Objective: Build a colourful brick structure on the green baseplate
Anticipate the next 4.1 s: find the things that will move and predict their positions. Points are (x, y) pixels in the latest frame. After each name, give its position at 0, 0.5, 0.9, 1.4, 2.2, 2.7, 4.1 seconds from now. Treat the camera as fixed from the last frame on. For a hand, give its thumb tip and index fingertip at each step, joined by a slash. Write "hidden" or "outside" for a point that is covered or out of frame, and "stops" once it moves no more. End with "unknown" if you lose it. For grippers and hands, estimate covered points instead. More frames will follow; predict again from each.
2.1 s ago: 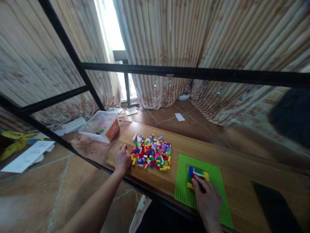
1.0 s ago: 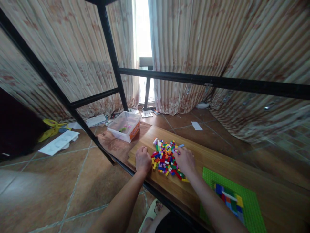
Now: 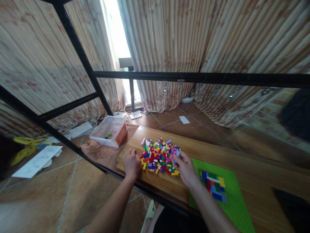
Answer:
light blue long brick: (178, 153) (185, 167) (192, 204) outside (248, 231) (236, 195) (222, 186)
small pink brick: hidden (181, 174) (187, 205) hidden hidden hidden hidden
left hand: (136, 155)/(137, 151) (134, 152)/(135, 149) (188, 207)/(183, 207) unknown
right hand: (173, 154)/(174, 155) (181, 169)/(179, 167) (191, 204)/(186, 198) outside (241, 227)/(234, 224) (235, 197)/(229, 191) (227, 190)/(226, 197)

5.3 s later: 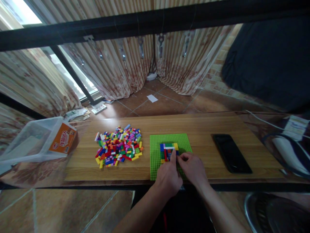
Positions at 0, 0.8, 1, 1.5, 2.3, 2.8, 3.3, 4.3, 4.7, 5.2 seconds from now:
red long brick: hidden hidden hidden hidden hidden hidden hidden (126, 160) (128, 161) (130, 166)
left hand: (176, 173)/(173, 152) (152, 183)/(151, 166) (145, 184)/(143, 167) (144, 183)/(144, 168) (117, 178)/(119, 170) (103, 175)/(100, 170) (108, 172)/(104, 164) (120, 163)/(125, 160) (126, 165)/(128, 166) (128, 164)/(129, 171)
right hand: (178, 156)/(179, 164) (185, 162)/(183, 158) (177, 165)/(178, 157) (177, 164)/(176, 156) (172, 166)/(172, 158) (126, 164)/(124, 160) (129, 160)/(129, 157) (126, 155)/(126, 156) (124, 162)/(127, 164) (127, 164)/(129, 168)

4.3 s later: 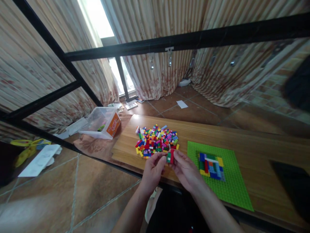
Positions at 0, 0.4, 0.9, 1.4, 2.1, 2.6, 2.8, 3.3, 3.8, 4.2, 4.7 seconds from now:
red long brick: (172, 156) (173, 157) (174, 163) (177, 159) (175, 157) (178, 156) hidden hidden hidden hidden hidden
green brick: (169, 157) (170, 158) hidden hidden (153, 140) (164, 146) (167, 150) (166, 150) (153, 145) (152, 145) (156, 151)
left hand: (167, 157)/(167, 156) (171, 160)/(170, 161) (172, 160)/(171, 167) unknown
right hand: (174, 151)/(170, 152) (173, 156)/(171, 160) (173, 159)/(171, 164) (177, 155)/(175, 161) (174, 156)/(173, 159) (177, 147)/(173, 147) (171, 146)/(168, 147) (167, 148)/(166, 150) (158, 138)/(156, 140) (155, 140)/(154, 142) (156, 146)/(156, 149)

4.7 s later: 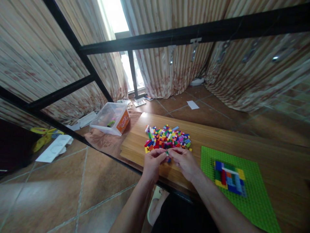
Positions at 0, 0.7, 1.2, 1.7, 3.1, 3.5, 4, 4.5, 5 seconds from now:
green brick: (167, 153) hidden hidden (161, 145) hidden hidden (160, 147) (156, 145) (163, 148)
lime green brick: hidden hidden hidden (165, 148) hidden hidden hidden (159, 145) (163, 148)
left hand: (168, 152)/(166, 151) (151, 139)/(152, 134) (149, 137)/(150, 133) (162, 150)/(160, 143) (165, 146)/(161, 143) (169, 147)/(165, 144) (168, 150)/(167, 147) (163, 146)/(161, 146) (171, 150)/(168, 148)
right hand: (168, 149)/(167, 151) (173, 141)/(170, 140) (178, 147)/(175, 146) (172, 142)/(169, 142) (166, 139)/(166, 138) (166, 140)/(163, 142) (167, 142)/(165, 147) (166, 135)/(165, 140) (168, 146)/(165, 148)

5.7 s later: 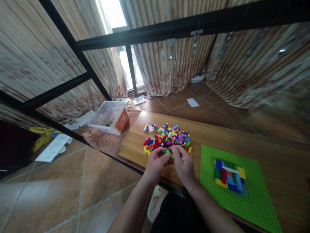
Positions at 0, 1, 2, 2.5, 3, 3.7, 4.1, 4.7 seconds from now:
green brick: (165, 152) (167, 154) (165, 151) (159, 158) (172, 166) (181, 178) (173, 167) (173, 164)
lime green brick: (168, 151) (170, 154) (168, 150) (163, 157) (175, 168) (187, 182) (188, 166) hidden
left hand: (174, 154)/(170, 153) (172, 156)/(172, 152) (169, 152)/(170, 145) (166, 161)/(163, 156) (181, 174)/(176, 165) (192, 182)/(185, 178) (175, 165)/(174, 160) (168, 154)/(170, 145)
right hand: (174, 148)/(169, 152) (175, 149)/(173, 149) (183, 167)/(180, 169) (175, 167)/(171, 170) (178, 166)/(173, 163) (191, 176)/(183, 180) (191, 161)/(182, 162) (180, 155)/(179, 151)

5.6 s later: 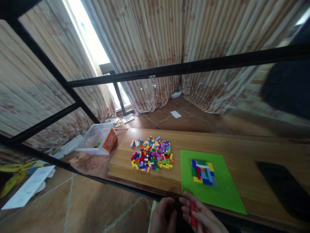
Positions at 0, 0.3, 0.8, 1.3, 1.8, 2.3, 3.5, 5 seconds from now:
red long brick: (193, 215) (216, 202) (231, 198) (227, 182) (217, 175) (215, 175) hidden hidden
left hand: (174, 214)/(176, 206) (182, 212)/(183, 207) (193, 220)/(197, 216) (196, 190)/(198, 184) (200, 185)/(203, 175) (206, 188)/(209, 177) (216, 184)/(209, 166) (214, 194)/(218, 180)
right hand: (193, 210)/(186, 196) (220, 203)/(211, 190) (233, 204)/(227, 199) (230, 185)/(226, 185) (220, 178)/(218, 175) (217, 178)/(214, 175) (218, 173)/(213, 171) (227, 169)/(225, 175)

